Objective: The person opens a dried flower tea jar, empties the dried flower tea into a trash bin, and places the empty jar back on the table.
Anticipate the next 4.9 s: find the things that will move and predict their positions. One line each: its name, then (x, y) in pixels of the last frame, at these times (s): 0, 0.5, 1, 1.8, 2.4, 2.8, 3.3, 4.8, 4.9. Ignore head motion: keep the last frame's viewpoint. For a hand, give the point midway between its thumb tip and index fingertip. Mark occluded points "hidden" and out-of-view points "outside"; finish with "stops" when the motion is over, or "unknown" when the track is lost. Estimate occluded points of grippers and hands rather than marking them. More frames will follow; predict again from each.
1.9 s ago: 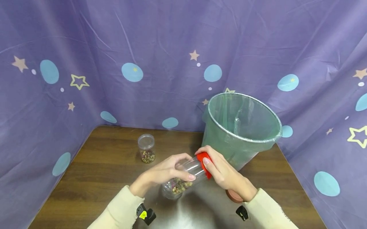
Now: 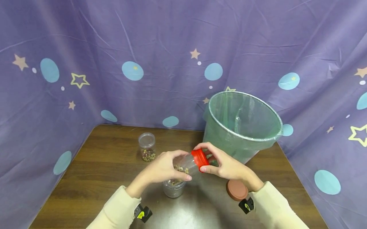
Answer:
right hand: (193, 159) (195, 147) (195, 150) (195, 149) (200, 148) (200, 154) (197, 151) stops

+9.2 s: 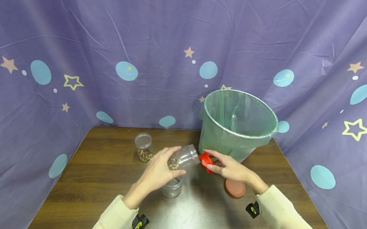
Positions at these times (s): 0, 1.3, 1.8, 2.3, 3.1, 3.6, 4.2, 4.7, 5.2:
red jar lid: (206, 162) (209, 179) (210, 182) (209, 183) (207, 184) stops
right hand: (200, 158) (201, 177) (202, 180) (202, 180) (200, 183) (200, 184) stops

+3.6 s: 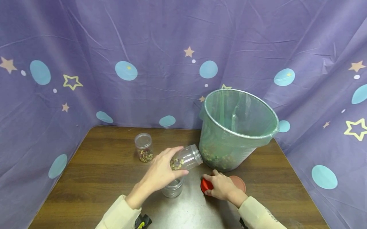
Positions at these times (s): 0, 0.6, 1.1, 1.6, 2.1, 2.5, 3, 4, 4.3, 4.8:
clear plastic jar of dried flower tea: (186, 158) (186, 158) (185, 157) (185, 156) (184, 155) (184, 156) (184, 155) (183, 152) (182, 151) (182, 147)
right hand: (200, 185) (200, 186) (200, 187) (199, 186) (199, 186) (199, 186) (199, 179) (199, 167) (200, 162) (203, 153)

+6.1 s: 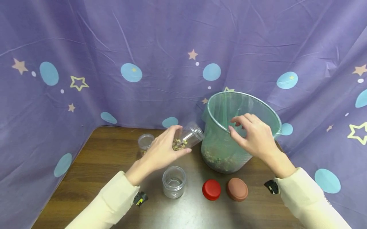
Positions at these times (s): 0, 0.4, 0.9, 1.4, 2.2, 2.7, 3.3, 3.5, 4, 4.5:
clear plastic jar of dried flower tea: (186, 137) (187, 134) (191, 130) (193, 127) (193, 116) (194, 109) (194, 106) (197, 106) (206, 107) (209, 107)
left hand: (182, 137) (182, 134) (186, 131) (188, 128) (189, 118) (189, 111) (190, 108) (193, 108) (201, 108) (198, 108)
right hand: (228, 125) (247, 113) (259, 111) (269, 113) (273, 125) (275, 127) stops

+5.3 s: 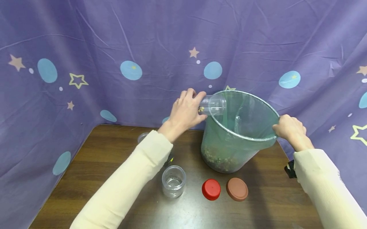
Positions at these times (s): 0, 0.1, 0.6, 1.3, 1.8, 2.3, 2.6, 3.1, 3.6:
clear plastic jar of dried flower tea: (211, 105) (212, 105) (213, 106) (215, 106) (218, 107) (219, 107) (221, 108) (219, 107) (215, 106)
left hand: (201, 105) (201, 105) (198, 104) (201, 101) (204, 102) (206, 101) (208, 101) (206, 103) (202, 106)

